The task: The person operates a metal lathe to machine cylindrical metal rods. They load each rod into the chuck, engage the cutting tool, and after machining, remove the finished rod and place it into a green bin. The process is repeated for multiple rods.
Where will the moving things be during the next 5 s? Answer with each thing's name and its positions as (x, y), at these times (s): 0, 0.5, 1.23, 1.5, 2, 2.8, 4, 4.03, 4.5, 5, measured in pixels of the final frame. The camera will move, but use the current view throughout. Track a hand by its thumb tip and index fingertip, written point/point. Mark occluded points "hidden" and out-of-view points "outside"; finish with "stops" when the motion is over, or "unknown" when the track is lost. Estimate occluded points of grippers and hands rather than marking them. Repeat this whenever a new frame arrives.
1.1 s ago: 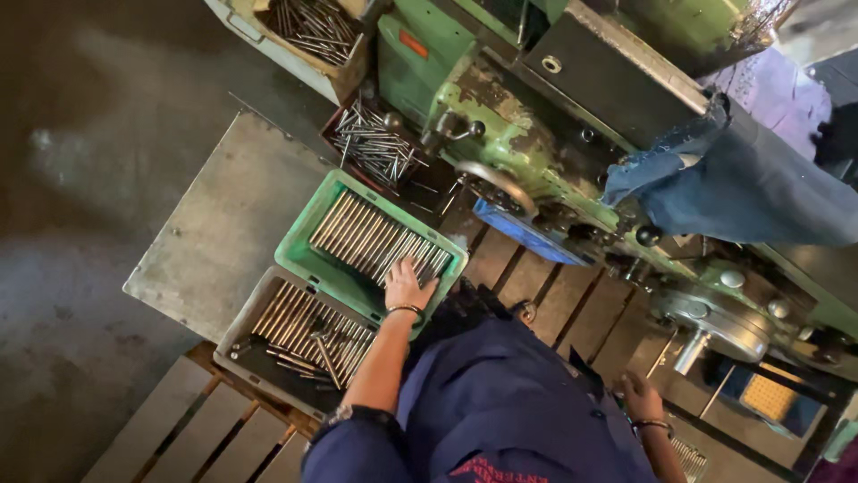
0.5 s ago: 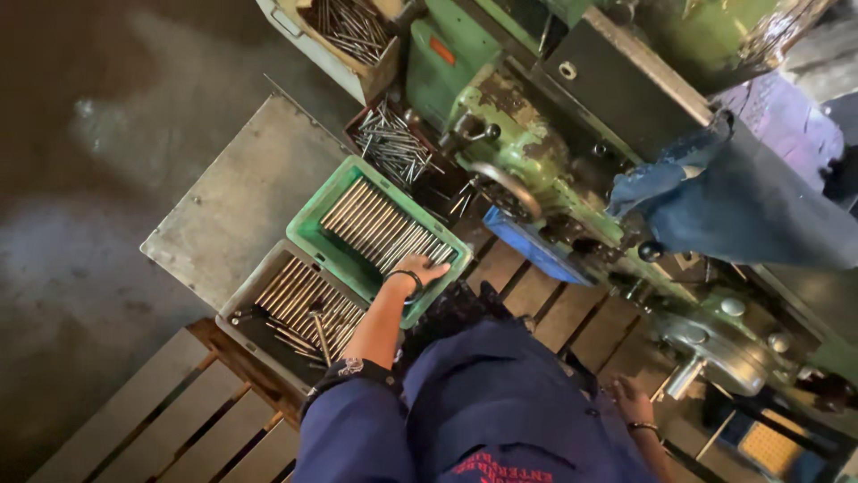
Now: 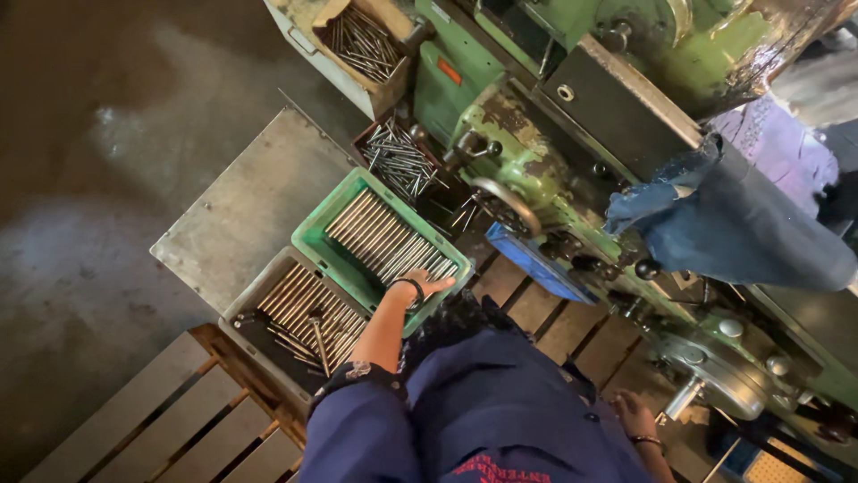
left hand: (459, 282)/(427, 275) (434, 293)/(425, 265) (356, 243)/(341, 257) (342, 251)/(356, 263) (403, 264)/(392, 230) (372, 214)/(328, 213) (363, 264)/(385, 273) (364, 264)/(386, 273) (379, 265)/(405, 278) (375, 285)/(351, 251)
right hand: (606, 378)/(604, 372) (605, 386)/(608, 379) (597, 395)/(603, 392) (591, 399)/(599, 392) (588, 391)/(595, 385) (584, 401)/(595, 394) (573, 400)/(578, 386) (572, 400)/(577, 385) (575, 395)/(577, 386) (580, 406)/(590, 399)

